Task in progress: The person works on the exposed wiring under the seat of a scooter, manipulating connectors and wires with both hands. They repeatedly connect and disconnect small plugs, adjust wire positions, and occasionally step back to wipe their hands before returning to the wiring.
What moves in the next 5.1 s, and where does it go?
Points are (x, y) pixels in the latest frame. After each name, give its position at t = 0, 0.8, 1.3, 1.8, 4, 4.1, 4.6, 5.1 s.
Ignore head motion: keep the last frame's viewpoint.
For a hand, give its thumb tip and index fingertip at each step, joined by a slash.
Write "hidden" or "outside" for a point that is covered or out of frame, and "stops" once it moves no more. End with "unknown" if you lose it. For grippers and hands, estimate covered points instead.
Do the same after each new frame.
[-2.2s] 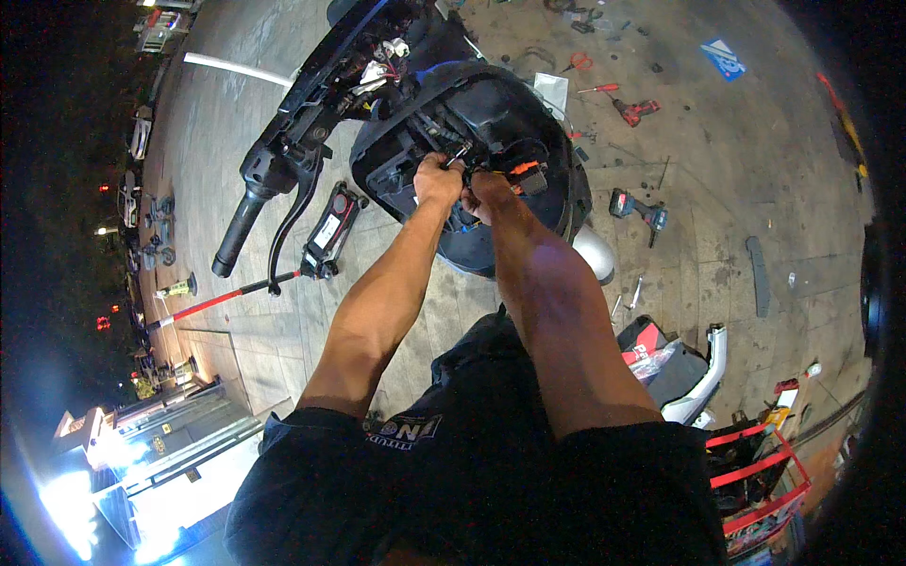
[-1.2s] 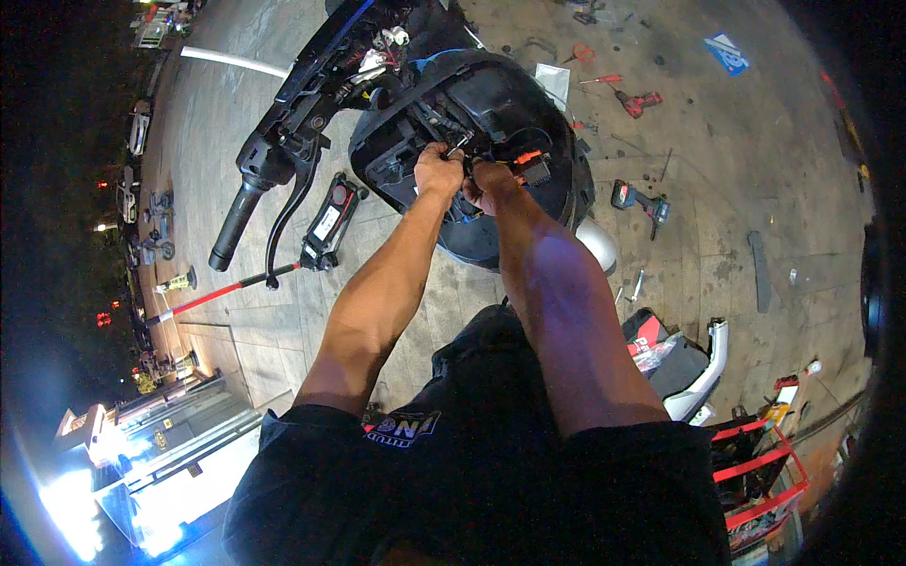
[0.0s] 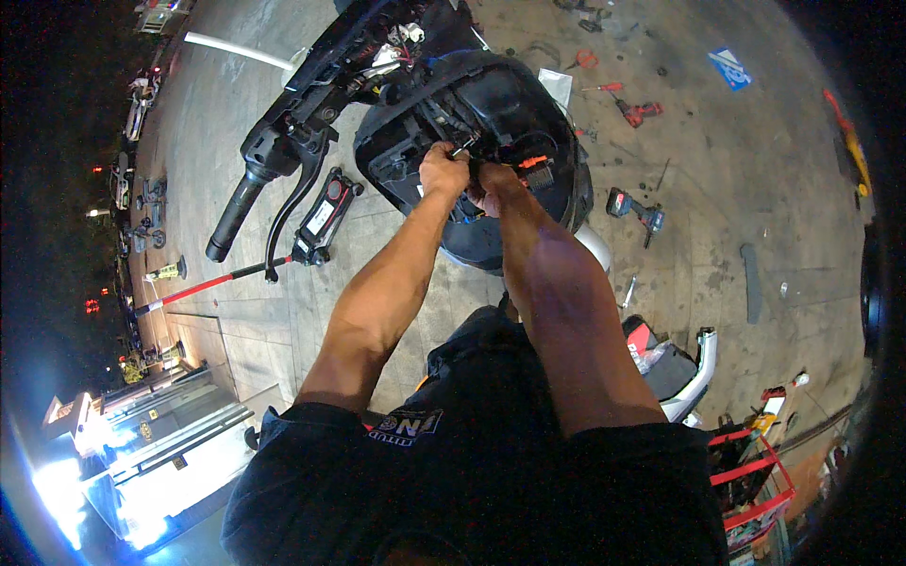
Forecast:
right hand: (469, 161)/(469, 163) (471, 160)/(469, 161) (474, 160)/(470, 160) (476, 160)/(471, 160) (468, 178)/(467, 175) (467, 174)/(467, 172) (467, 177)/(466, 174) (450, 157)/(451, 154)

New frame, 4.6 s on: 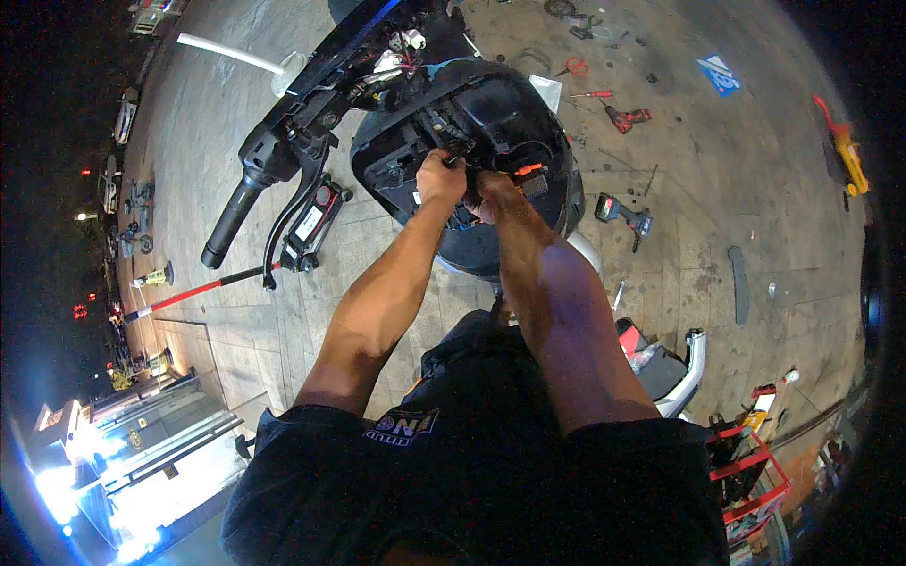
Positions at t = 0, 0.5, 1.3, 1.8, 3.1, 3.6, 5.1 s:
red rag: hidden hidden hidden hidden (774, 398) (772, 391) (785, 444)
left hand: (461, 161)/(446, 157) (442, 152)/(430, 150) (599, 271)/(610, 250) (674, 336)/(677, 319) (804, 360)/(791, 360) (782, 356)/(776, 350) (793, 453)/(786, 448)
right hand: (460, 183)/(460, 181) (444, 163)/(444, 160) (559, 430)/(554, 429) (565, 437)/(560, 432) (751, 394)/(746, 393) (762, 378)/(759, 380) (778, 452)/(777, 444)

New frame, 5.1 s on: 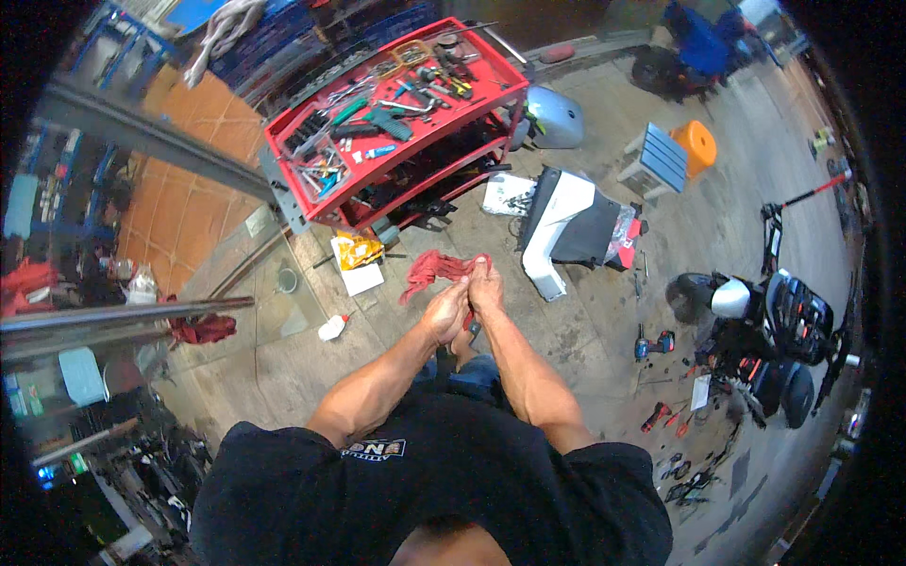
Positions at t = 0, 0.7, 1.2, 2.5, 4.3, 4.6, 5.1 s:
red rag: (440, 270) (570, 254) (653, 288) (700, 353) stops
left hand: (464, 275)/(483, 272) (550, 263)/(561, 277) (648, 293)/(641, 307) (730, 220)/(729, 218) (813, 324)/(812, 330) (808, 325)/(807, 332) (807, 327)/(805, 330)
right hand: (479, 256)/(467, 263) (541, 274)/(570, 264) (647, 297)/(638, 299) (645, 248)/(639, 247) (789, 305)/(789, 311) (792, 311)/(792, 319) (795, 317)/(794, 322)

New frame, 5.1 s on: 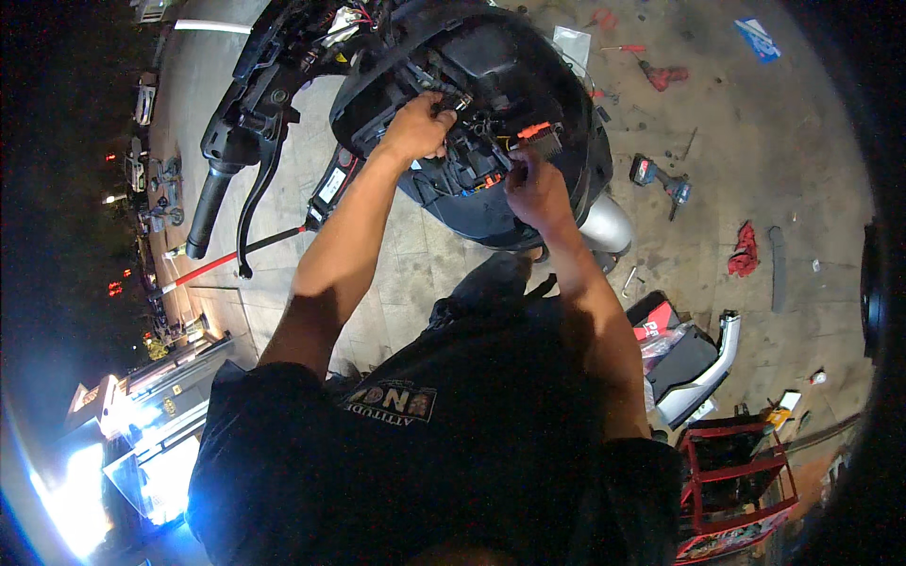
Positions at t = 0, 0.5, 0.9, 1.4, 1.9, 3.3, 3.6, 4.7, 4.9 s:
left hand: (451, 116)/(439, 103) (454, 113)/(440, 100) (460, 120)/(439, 98) (465, 125)/(444, 99) stops
right hand: (516, 171)/(515, 155) (508, 153)/(505, 144) (503, 151)/(507, 147) (511, 153)/(513, 147) (508, 166)/(509, 154) (521, 161)/(514, 156) (513, 168)/(506, 163) (536, 137)/(524, 139) (526, 158)/(513, 154)

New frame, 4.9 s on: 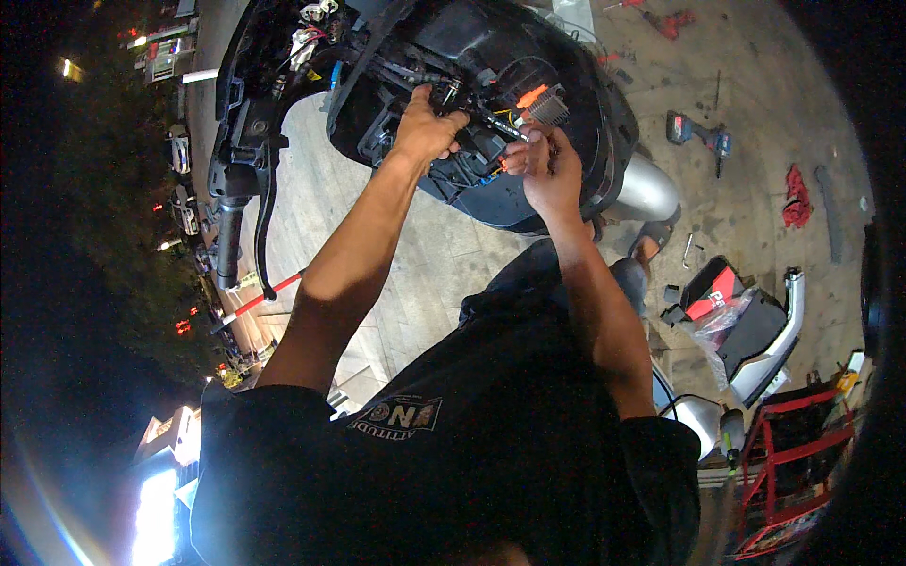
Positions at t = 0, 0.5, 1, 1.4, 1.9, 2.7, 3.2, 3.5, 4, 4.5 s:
left hand: (466, 116)/(441, 93) (466, 116)/(443, 97) (468, 117)/(440, 92) (467, 119)/(436, 92) (465, 117)/(436, 92) (465, 119)/(438, 95) (466, 116)/(439, 94) (448, 103)/(430, 91) stops
right hand: (535, 131)/(521, 130) (534, 129)/(520, 131) (542, 100)/(534, 107) (535, 145)/(524, 143) (526, 143)/(514, 146) (529, 121)/(517, 123) (541, 92)/(523, 102) (547, 109)/(530, 113) (537, 141)/(517, 140) (539, 146)/(518, 150)

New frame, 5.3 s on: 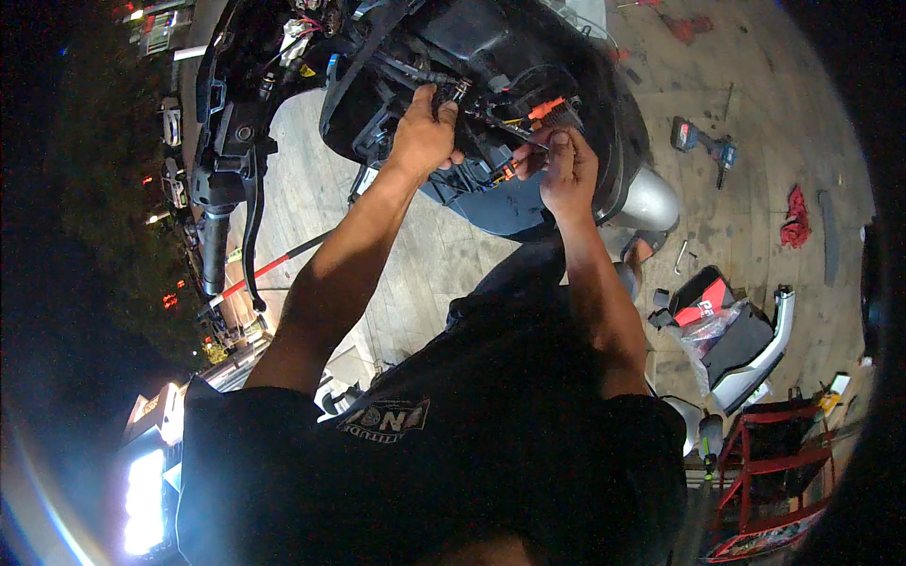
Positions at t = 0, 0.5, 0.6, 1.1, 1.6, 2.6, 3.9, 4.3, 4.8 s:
right hand: (563, 129)/(534, 138) (560, 107)/(538, 113) (559, 98)/(539, 109) (553, 103)/(534, 111) (550, 152)/(529, 144) (545, 161)/(522, 145) (546, 159)/(524, 149) (536, 158)/(534, 171) (538, 156)/(533, 174)

